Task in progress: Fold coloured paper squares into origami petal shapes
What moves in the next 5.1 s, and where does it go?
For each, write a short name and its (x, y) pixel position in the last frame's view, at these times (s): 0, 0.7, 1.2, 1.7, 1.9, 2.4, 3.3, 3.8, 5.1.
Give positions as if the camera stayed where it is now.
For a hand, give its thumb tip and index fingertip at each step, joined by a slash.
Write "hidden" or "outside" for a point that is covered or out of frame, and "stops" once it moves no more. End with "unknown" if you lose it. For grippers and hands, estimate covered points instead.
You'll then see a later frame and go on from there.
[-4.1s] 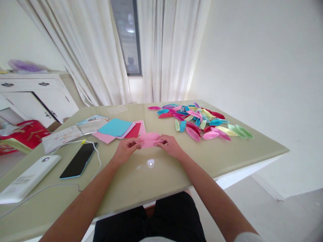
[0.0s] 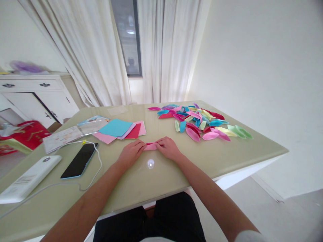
left hand: (145, 146)/(147, 147) (146, 146)/(146, 147) (144, 148)/(147, 149) (144, 149)/(144, 150) (143, 148)/(144, 150) (141, 146)/(141, 149) (145, 149)/(140, 153) (146, 151)/(141, 157) (132, 138)/(133, 140)
right hand: (156, 144)/(156, 150) (154, 147)/(154, 146) (152, 150)/(153, 146) (155, 147)/(154, 147) (154, 147)/(154, 147) (155, 146)/(155, 146) (153, 148)/(155, 151) (154, 147)/(157, 151) (160, 141)/(158, 142)

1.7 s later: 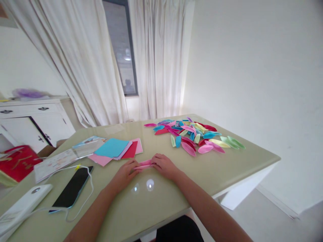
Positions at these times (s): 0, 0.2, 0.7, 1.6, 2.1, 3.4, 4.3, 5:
pink origami paper: (145, 165) (145, 165) (144, 164) (145, 169) (146, 171) hidden hidden hidden
left hand: (140, 168)/(141, 170) (140, 167)/(141, 170) (137, 166)/(137, 169) (141, 169)/(137, 174) (142, 171)/(137, 179) (128, 158)/(129, 159) (122, 154)/(123, 156) (130, 161)/(130, 158)
right hand: (151, 165)/(150, 166) (151, 166)/(151, 165) (151, 165)/(152, 165) (149, 167)/(151, 170) (150, 166)/(154, 170) (157, 158)/(155, 159) stops

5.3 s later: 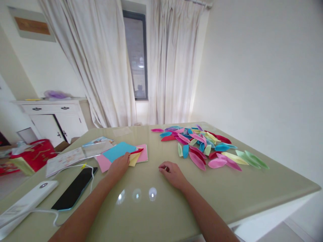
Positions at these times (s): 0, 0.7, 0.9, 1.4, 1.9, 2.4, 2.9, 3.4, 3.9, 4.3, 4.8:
light green paper square: hidden hidden (141, 153) (140, 149) (140, 147) (151, 161) (150, 162) (153, 168) (150, 176) (151, 196) (148, 197)
right hand: (161, 169)/(159, 170) (161, 170)/(159, 170) (161, 170)/(159, 170) (161, 170)/(158, 170) (161, 170)/(159, 170) (159, 168)/(165, 148) (160, 166)/(160, 166) (164, 159)/(167, 166) (160, 164)/(164, 168) (153, 176)/(157, 174) (153, 177)/(157, 176)

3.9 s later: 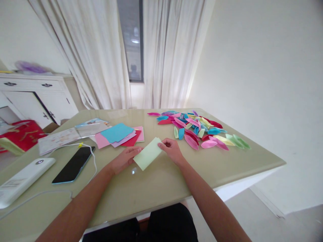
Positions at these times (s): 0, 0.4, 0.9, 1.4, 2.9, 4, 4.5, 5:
light green paper square: (148, 154) (149, 170) (147, 170) (146, 171) (151, 166) (149, 165) (148, 166) (145, 164)
left hand: (143, 149)/(147, 151) (150, 156)/(146, 161) (148, 151)/(149, 151) (148, 152)/(148, 151) (148, 150)/(144, 150) (144, 148)/(144, 146) (144, 148)/(145, 144) (142, 144)/(142, 148)
right hand: (158, 143)/(161, 147) (152, 154)/(155, 152) (152, 154)/(155, 154) (152, 153)/(154, 154) (156, 146)/(159, 155) (154, 149)/(159, 158) (152, 151)/(157, 160) (149, 155)/(156, 163)

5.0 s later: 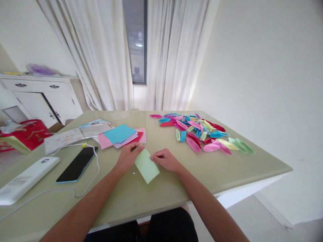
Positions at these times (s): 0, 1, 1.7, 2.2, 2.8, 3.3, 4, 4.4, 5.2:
light green paper square: (147, 166) (151, 157) (153, 147) (152, 146) (151, 146) (150, 150) (152, 181) stops
left hand: (144, 146)/(143, 150) (150, 157)/(152, 157) (147, 151)/(147, 146) (143, 147)/(144, 145) (143, 149)/(143, 149) (143, 162)/(146, 158) (145, 189)/(146, 186) stops
right hand: (150, 158)/(157, 166) (154, 151)/(156, 156) (160, 143)/(162, 149) (161, 143)/(163, 136) (158, 151)/(159, 148) (158, 158)/(155, 158) (167, 185)/(168, 193) (170, 185)/(174, 192) (169, 182)/(172, 190)

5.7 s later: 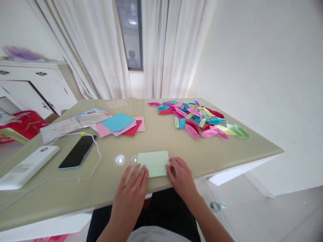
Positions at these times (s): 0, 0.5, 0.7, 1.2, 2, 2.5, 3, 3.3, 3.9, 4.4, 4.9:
light green paper square: (153, 164) (153, 164) (154, 164) (153, 167) (158, 188) (151, 178) (152, 172) (152, 175) (150, 176) (151, 176) (152, 173)
left hand: (142, 183)/(152, 171) (152, 191)/(154, 174) (149, 189)/(153, 173) (140, 191)/(142, 180) (138, 183)/(151, 179) (133, 188)/(146, 176) (142, 181)/(145, 179) (142, 182)/(145, 177) (142, 191)/(145, 184) (142, 192)/(145, 185) (141, 194)/(148, 182)
right hand: (169, 165)/(170, 170) (161, 177)/(156, 168) (145, 202)/(150, 173) (164, 186)/(165, 176) (159, 180)/(153, 172) (175, 187)/(157, 177) (162, 177)/(162, 179) (161, 173)/(163, 174) (162, 172)/(164, 174) (161, 171)/(164, 173) (142, 206)/(144, 180)

